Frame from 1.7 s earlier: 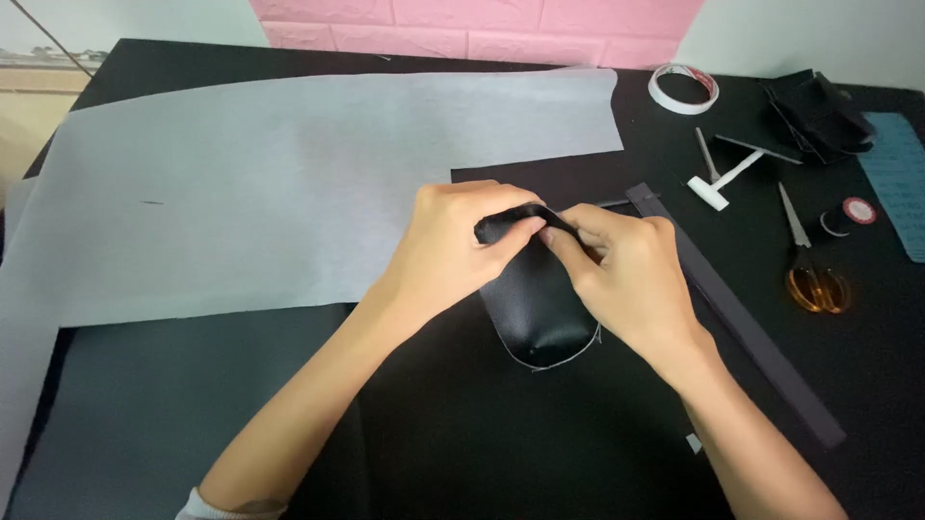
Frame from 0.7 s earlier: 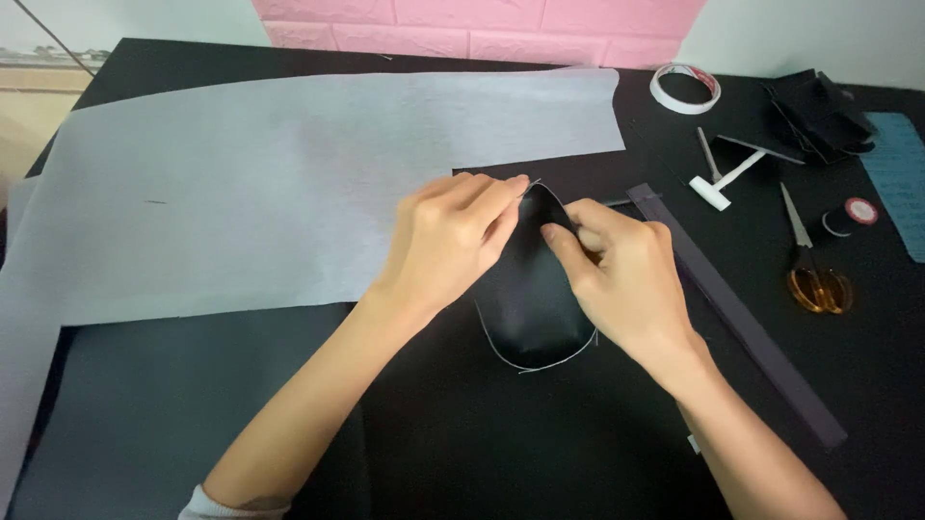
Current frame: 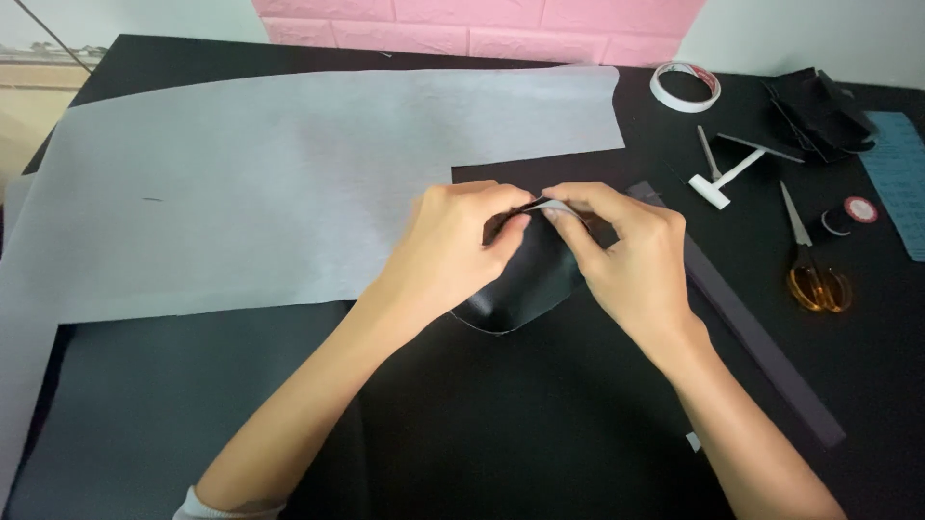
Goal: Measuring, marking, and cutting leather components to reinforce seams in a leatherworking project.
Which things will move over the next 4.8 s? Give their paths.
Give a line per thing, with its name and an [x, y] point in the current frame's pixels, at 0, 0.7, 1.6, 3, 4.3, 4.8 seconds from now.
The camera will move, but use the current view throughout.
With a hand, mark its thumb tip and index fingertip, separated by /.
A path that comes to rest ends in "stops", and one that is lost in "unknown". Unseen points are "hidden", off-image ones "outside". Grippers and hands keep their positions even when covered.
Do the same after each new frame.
oval black leather piece: [523, 274] [519, 259] [519, 222] [456, 287] [527, 293] [526, 299]
thin sewing needle: hidden hidden hidden [639, 298] [527, 296] [524, 303]
left hand: [521, 211]/[536, 211] [508, 202]/[528, 199] [471, 177]/[467, 190] [466, 222]/[458, 215] [476, 328]/[483, 324] [479, 330]/[475, 327]
right hand: [552, 209]/[550, 195] [563, 196]/[559, 193] [586, 210]/[585, 205] [616, 280]/[642, 284] [591, 324]/[577, 306] [572, 311]/[556, 298]

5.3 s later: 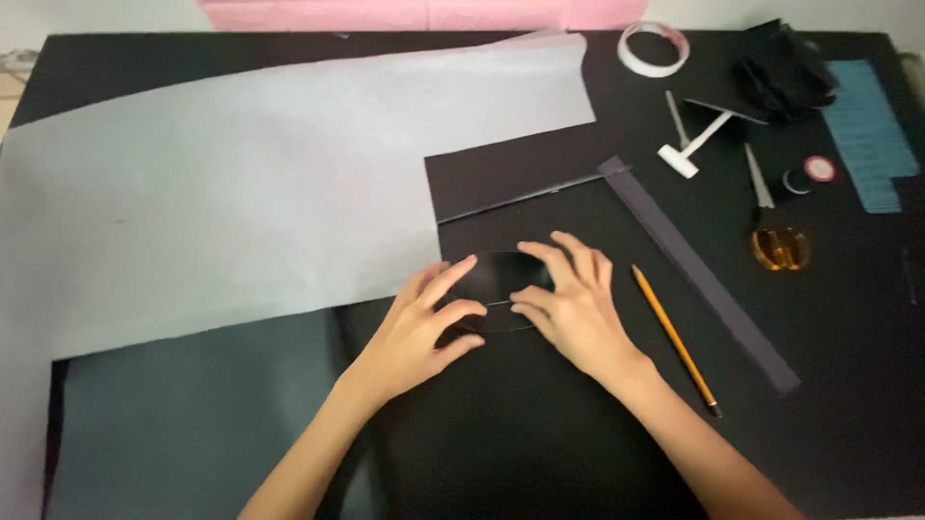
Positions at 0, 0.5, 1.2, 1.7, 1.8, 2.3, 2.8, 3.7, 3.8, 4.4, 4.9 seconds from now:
metal pronged stitching chisel: [676, 120] [676, 120] [665, 106] [516, 261] [505, 279] [494, 292] [520, 250] [494, 277] stops
thin sewing needle: [500, 303] [497, 304] [496, 282] [496, 282] [496, 282] [496, 282] [496, 282] hidden hidden hidden hidden
left hand: [480, 342]/[480, 318] [477, 327]/[475, 289] [461, 302]/[463, 289] [451, 302]/[458, 289] [449, 300]/[455, 287] [451, 303]/[456, 289] [441, 294]/[449, 282] stops
right hand: [518, 305]/[519, 304] [509, 311]/[519, 305] [663, 116]/[702, 108] [516, 271]/[505, 255] [511, 282]/[502, 269] [510, 294]/[515, 286] [524, 264]/[521, 256] [505, 273]/[502, 266] [510, 279]/[502, 273] [509, 264]/[506, 268] [506, 272]/[511, 273]

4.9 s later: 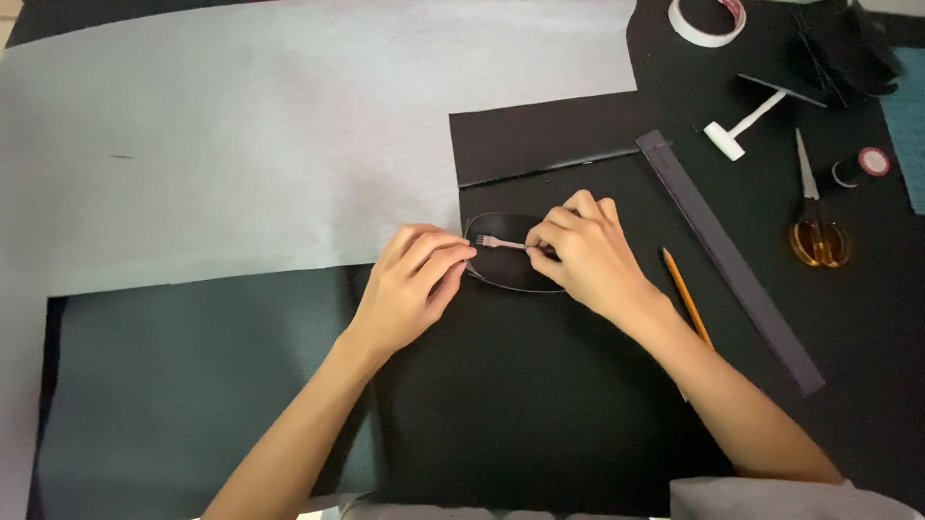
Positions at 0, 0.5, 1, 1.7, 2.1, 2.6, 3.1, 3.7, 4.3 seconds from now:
metal pronged stitching chisel: [517, 246] [526, 225] [525, 227] [514, 254] [508, 262] [506, 256] [502, 256] [516, 250] [502, 253]
right hand: [533, 248]/[539, 249] [547, 228]/[535, 233] [546, 233]/[526, 228] [530, 261]/[526, 254] [530, 254]/[530, 251] [524, 255]/[525, 254] [518, 260]/[518, 260] [532, 257]/[533, 255] [518, 255]/[520, 258]

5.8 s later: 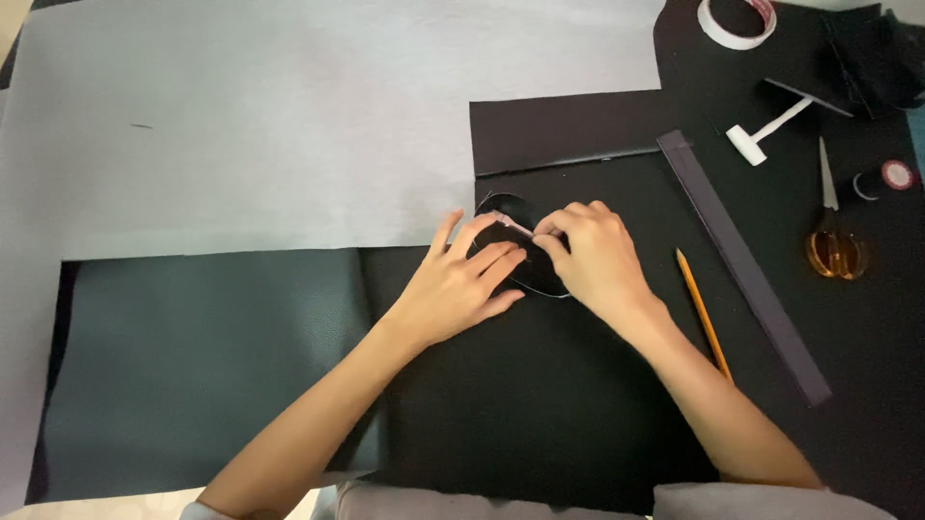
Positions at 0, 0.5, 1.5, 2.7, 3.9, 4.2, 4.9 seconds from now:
metal pronged stitching chisel: [523, 231] [513, 236] [523, 253] [544, 229] stops
small white mallet: [769, 130] [769, 130] [769, 130] [769, 130] [646, 152] [549, 225] [521, 227]
left hand: [521, 292]/[520, 254] [482, 268]/[481, 265] [490, 267]/[484, 271] [484, 264]/[480, 273] [531, 307]/[525, 249] [525, 306]/[519, 254] [487, 258]/[486, 252]
right hand: [544, 239]/[541, 239] [532, 247]/[532, 242] [539, 263]/[547, 263] [546, 238]/[552, 238] [678, 148]/[674, 139] [582, 231]/[572, 223] [536, 241]/[533, 235]

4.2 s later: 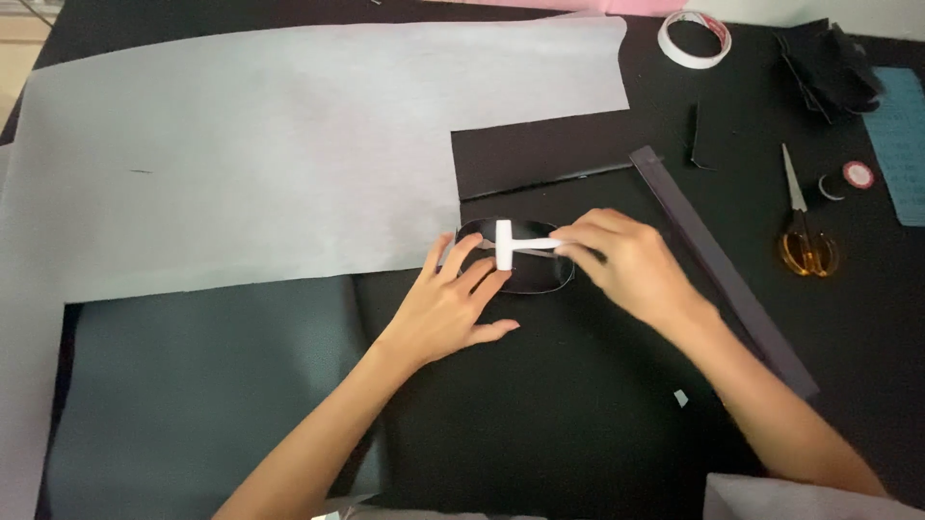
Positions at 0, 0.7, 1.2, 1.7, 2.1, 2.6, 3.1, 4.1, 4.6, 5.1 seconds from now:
small white mallet: [532, 244] [506, 247] [511, 243] [511, 244] [516, 250] [517, 260] [513, 257] [501, 259] [510, 256] [510, 256]
small black leather strip: [698, 136] [698, 136] [698, 136] [698, 136] [698, 136] [698, 136] [698, 136] [698, 136] [698, 136] [677, 102]
left hand: [516, 323]/[506, 273] [476, 278]/[474, 273] [453, 260]/[453, 263] [453, 261]/[453, 266] [454, 262]/[454, 267] [455, 265]/[455, 270] [453, 262]/[453, 271] [450, 265]/[451, 273] [449, 261]/[452, 270] [454, 268]/[458, 268]
right hand: [563, 248]/[554, 240] [521, 259]/[519, 254] [506, 268]/[510, 260] [530, 273]/[536, 271] [556, 254]/[558, 244] [581, 251]/[580, 239] [588, 264]/[586, 254] [574, 257]/[574, 248] [694, 161]/[722, 154] [688, 133]/[708, 124]

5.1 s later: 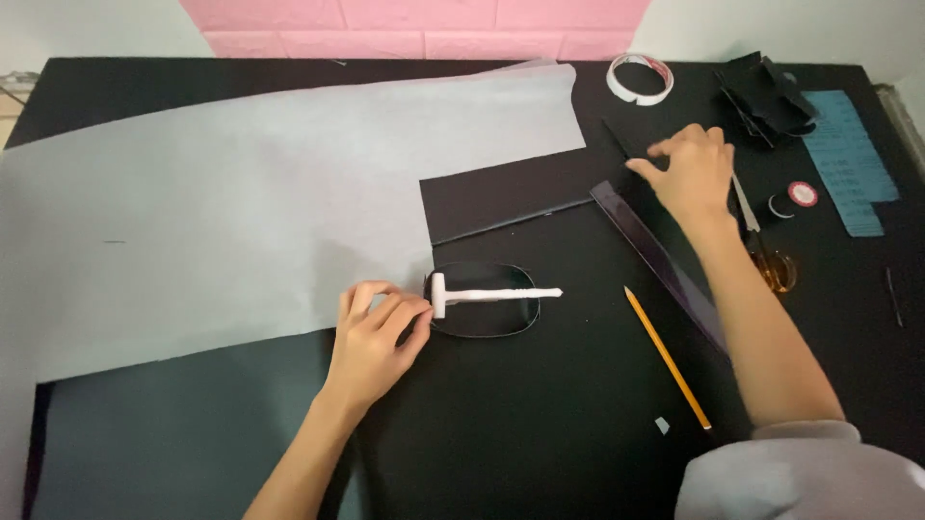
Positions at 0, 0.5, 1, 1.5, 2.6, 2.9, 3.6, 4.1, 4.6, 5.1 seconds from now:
metal pronged stitching chisel: [463, 299] [463, 299] [463, 299] [463, 299] [463, 299] [463, 299] [468, 296] [471, 293] [482, 293] [486, 292]
black thread spool with red label: [792, 199] [792, 199] [792, 200] [471, 314] [421, 304] [422, 305] [421, 305] [415, 305] [415, 306] [456, 348]
small black leather strip: [619, 143] [672, 135] [665, 155] stops
left hand: [427, 310]/[430, 310] [427, 313]/[429, 313] [421, 301]/[421, 308] [452, 328]/[447, 300] [439, 317]/[424, 286] [440, 318]/[424, 286] [439, 318]/[423, 288] [435, 316]/[419, 287] [438, 318]/[419, 288] [471, 363]/[462, 323]
right hand: [640, 164]/[657, 155] [677, 151]/[684, 144] [786, 199]/[799, 183] [488, 325]/[470, 301] [498, 330]/[490, 300] [496, 317]/[492, 293] [480, 296]/[484, 293] [491, 295]/[487, 284] [508, 265]/[506, 260] [519, 298]/[515, 288]

